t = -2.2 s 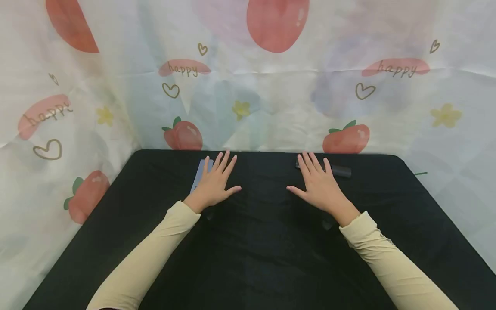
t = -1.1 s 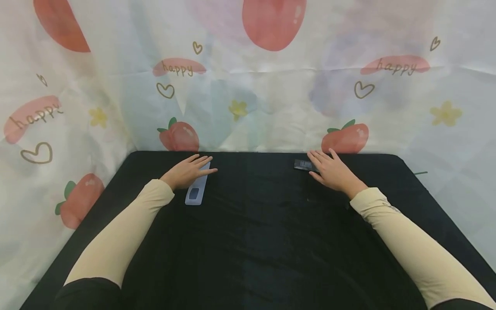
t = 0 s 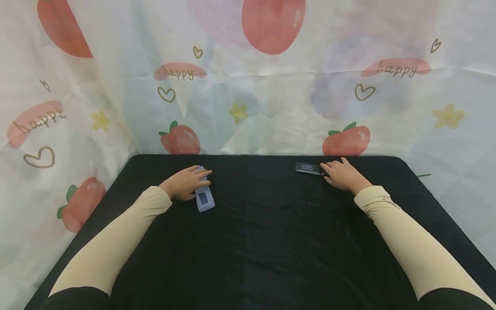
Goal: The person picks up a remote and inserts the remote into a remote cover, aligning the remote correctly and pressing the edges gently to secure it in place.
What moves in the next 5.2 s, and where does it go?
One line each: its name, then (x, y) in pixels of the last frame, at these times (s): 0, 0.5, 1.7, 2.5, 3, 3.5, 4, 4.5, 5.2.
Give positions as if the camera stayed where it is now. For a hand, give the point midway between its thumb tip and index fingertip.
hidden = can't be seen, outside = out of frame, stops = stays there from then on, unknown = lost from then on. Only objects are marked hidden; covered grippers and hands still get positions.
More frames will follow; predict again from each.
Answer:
black remote control: (323, 171) (323, 170) (311, 162) (271, 186) (271, 193) (271, 195) (270, 196) (272, 195) (268, 194)
translucent bluish remote cover: (202, 188) (221, 195) (224, 194) (225, 197) (226, 198) (223, 200) (224, 199) (225, 199) (220, 194)
left hand: (213, 188) (232, 196) (239, 195) (240, 198) (241, 196) (247, 194) stops
right hand: (331, 171) (332, 171) (322, 161) (283, 185) (282, 193) (283, 195) (282, 195) (282, 195) (277, 196)

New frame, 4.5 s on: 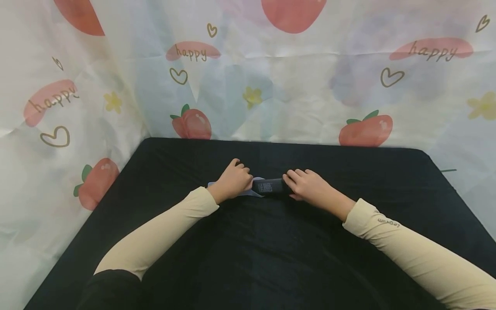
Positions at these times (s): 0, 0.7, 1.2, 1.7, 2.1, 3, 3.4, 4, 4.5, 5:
black remote control: (284, 186) (280, 184) (284, 184) (286, 186) (291, 178) (293, 188) (294, 185) (293, 186) (290, 190) (292, 192)
translucent bluish remote cover: (236, 188) (231, 182) (232, 181) (233, 183) (233, 172) (233, 182) (233, 179) (232, 183) (232, 185) (237, 189)
left hand: (258, 180) (259, 183) (264, 184) (267, 184) (263, 170) (265, 186) (267, 181) (264, 183) (268, 185) (276, 188)
right hand: (295, 186) (290, 187) (297, 184) (297, 185) (300, 176) (298, 186) (298, 184) (308, 185) (308, 190) (309, 191)

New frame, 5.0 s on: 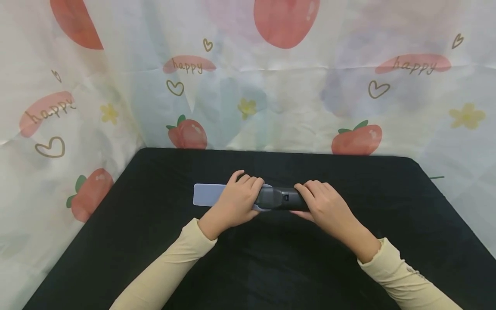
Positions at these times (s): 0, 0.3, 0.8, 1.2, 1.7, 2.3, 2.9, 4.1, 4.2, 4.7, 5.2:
black remote control: (287, 199) (290, 190) (290, 196) (288, 196) (289, 183) (285, 193) (285, 189) (279, 178) (279, 178) (279, 179) (278, 182)
translucent bluish remote cover: (233, 196) (237, 188) (236, 194) (237, 193) (239, 180) (239, 190) (242, 176) (248, 151) (248, 151) (248, 157) (245, 171)
left hand: (271, 195) (267, 190) (270, 196) (272, 196) (269, 181) (271, 191) (270, 179) (267, 177) (268, 178) (273, 185) (269, 172)
right hand: (303, 198) (306, 187) (305, 194) (302, 194) (305, 181) (298, 190) (302, 191) (296, 186) (296, 186) (294, 184) (298, 183)

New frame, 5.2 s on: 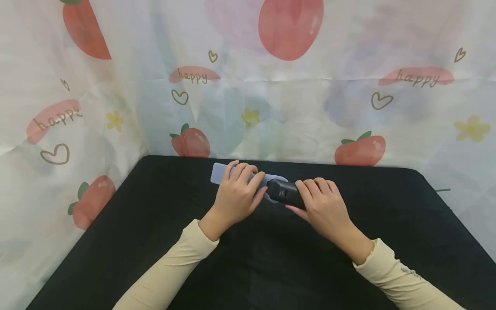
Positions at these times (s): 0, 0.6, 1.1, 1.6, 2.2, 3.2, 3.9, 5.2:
black remote control: (281, 191) (281, 205) (280, 203) (285, 179) (280, 176) (277, 178) (283, 191) (278, 204)
translucent bluish remote cover: (248, 180) (244, 203) (245, 202) (254, 168) (252, 162) (250, 168) (257, 186) (247, 203)
left hand: (272, 181) (279, 194) (282, 192) (274, 184) (277, 186) (281, 193) (280, 186) (282, 191)
right hand: (302, 193) (297, 205) (294, 203) (302, 182) (297, 180) (294, 184) (303, 192) (300, 205)

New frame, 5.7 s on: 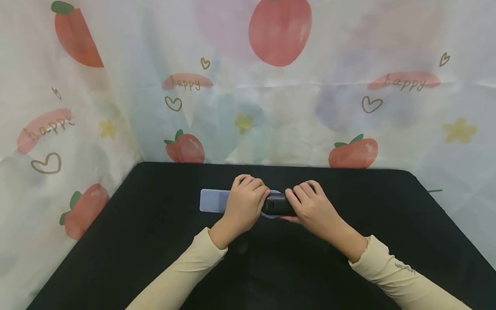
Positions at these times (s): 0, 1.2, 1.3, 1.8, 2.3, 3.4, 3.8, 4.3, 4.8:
black remote control: (270, 204) (275, 196) (275, 195) (273, 188) (274, 201) (277, 195) (267, 184) stops
translucent bluish remote cover: (241, 202) (248, 189) (247, 189) (246, 185) (254, 199) (253, 185) (248, 172) stops
left hand: (277, 190) (268, 191) (268, 190) (261, 178) (272, 199) (267, 196) (274, 200) (267, 192) (274, 195)
right hand: (293, 203) (301, 200) (300, 200) (302, 193) (304, 194) (297, 201) (290, 194) stops

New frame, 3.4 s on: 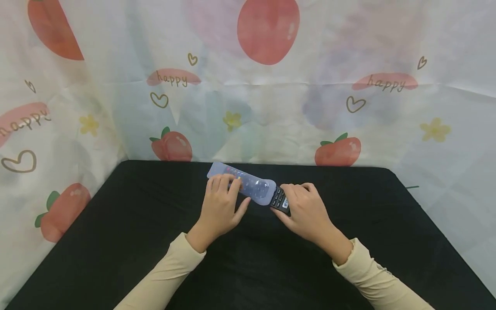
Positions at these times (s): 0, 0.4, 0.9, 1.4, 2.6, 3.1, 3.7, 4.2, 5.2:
black remote control: (265, 193) (256, 182) (255, 179) (253, 180) (255, 167) (254, 171) (254, 182) (248, 196) (243, 210)
translucent bluish remote cover: (242, 183) (237, 170) (235, 168) (237, 171) (243, 153) (242, 157) (237, 176) (229, 194) (225, 211)
left hand: (255, 193) (262, 197) (256, 189) (262, 193) (254, 178) (258, 189) (251, 185) (266, 188) (270, 196)
right hand: (285, 198) (278, 192) (277, 189) (276, 188) (276, 185) (277, 185) (282, 189) (279, 193) (276, 206)

